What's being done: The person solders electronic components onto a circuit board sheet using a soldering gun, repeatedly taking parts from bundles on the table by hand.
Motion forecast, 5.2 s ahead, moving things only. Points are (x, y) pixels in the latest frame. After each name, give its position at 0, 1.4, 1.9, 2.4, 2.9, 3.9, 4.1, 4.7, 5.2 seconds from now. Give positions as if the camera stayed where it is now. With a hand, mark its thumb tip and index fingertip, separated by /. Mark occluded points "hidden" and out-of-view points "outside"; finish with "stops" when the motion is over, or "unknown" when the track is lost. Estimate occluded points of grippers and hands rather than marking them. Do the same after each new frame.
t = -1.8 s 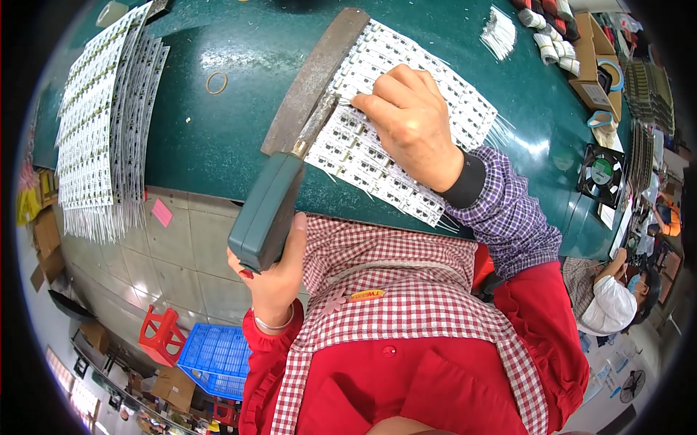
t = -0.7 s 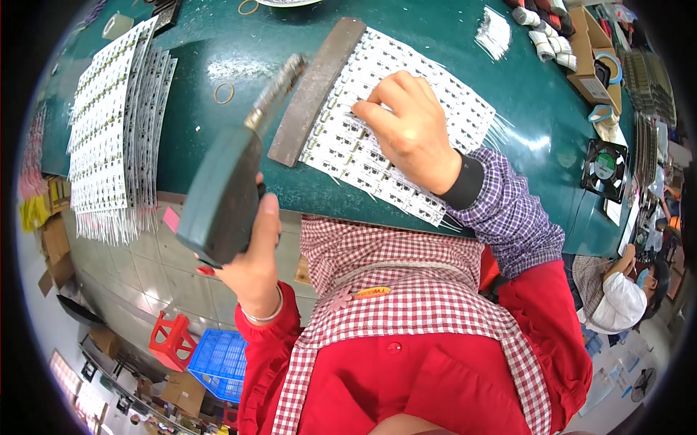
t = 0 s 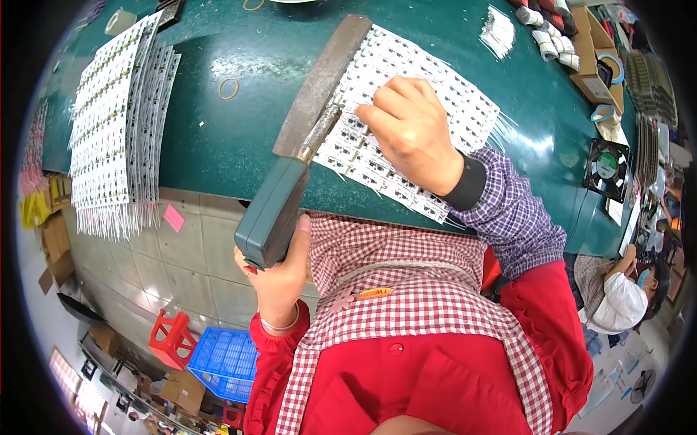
dark green soldering gun: (277, 202) (278, 208) (268, 219) (275, 216) (261, 226) (266, 220) (250, 212) (200, 98) (210, 184)
left hand: (306, 223)/(291, 212) (300, 227)/(287, 211) (300, 234)/(281, 219) (298, 234)/(284, 217) (290, 237)/(277, 221) (298, 234)/(279, 219) (288, 227)/(264, 204) (245, 112)/(222, 97) (250, 196)/(229, 177)
right hand: (376, 121)/(361, 112) (373, 123)/(370, 121) (372, 122)/(369, 120) (366, 125)/(366, 124) (366, 128)/(367, 126) (365, 129)/(364, 127) (366, 128)/(365, 126) (382, 112)/(389, 110) (494, 41)/(496, 39)

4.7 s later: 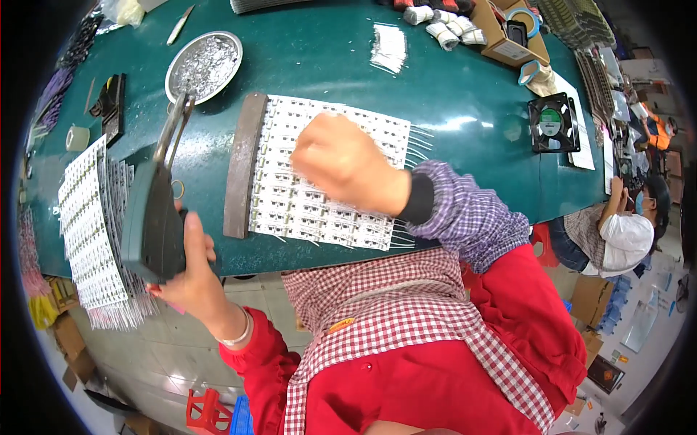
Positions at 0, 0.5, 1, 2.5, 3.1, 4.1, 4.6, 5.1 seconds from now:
dark green soldering gun: (155, 209) (186, 271) (217, 281) (250, 290) (255, 288) (233, 287) (236, 294) (250, 296)
short white wire: hidden hidden hidden hidden hidden (388, 63) (348, 82) (274, 200)
left hand: (190, 211)/(171, 202) (219, 272)/(199, 262) (254, 283)/(228, 266) (278, 297)/(262, 290) (282, 297)/(267, 289) (259, 293)/(241, 279) (266, 296)/(245, 282) (276, 303)/(258, 294)
right hand: (303, 170)/(305, 167) (393, 54)/(394, 52) (302, 171)/(297, 173) (288, 192)/(282, 189) (286, 194)/(282, 192) (390, 63)/(392, 61) (360, 87)/(358, 82) (295, 201)/(283, 197)

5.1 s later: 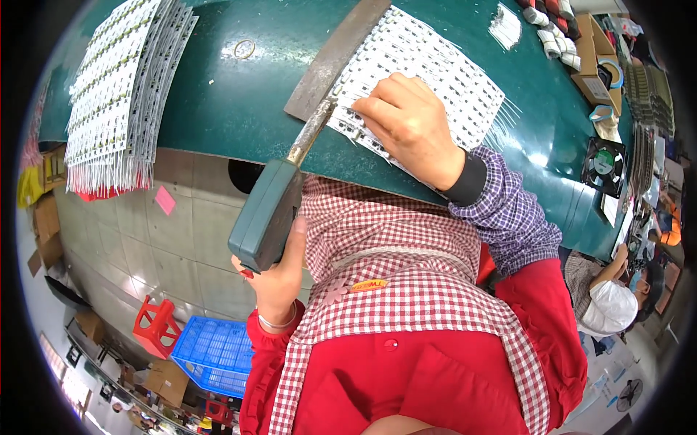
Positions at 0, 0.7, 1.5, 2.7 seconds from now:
dark green soldering gun: (271, 204) (273, 206) (269, 210) (250, 209)
left hand: (300, 222)/(281, 205) (303, 223)/(287, 209) (298, 225)/(282, 210) (287, 227)/(267, 203)

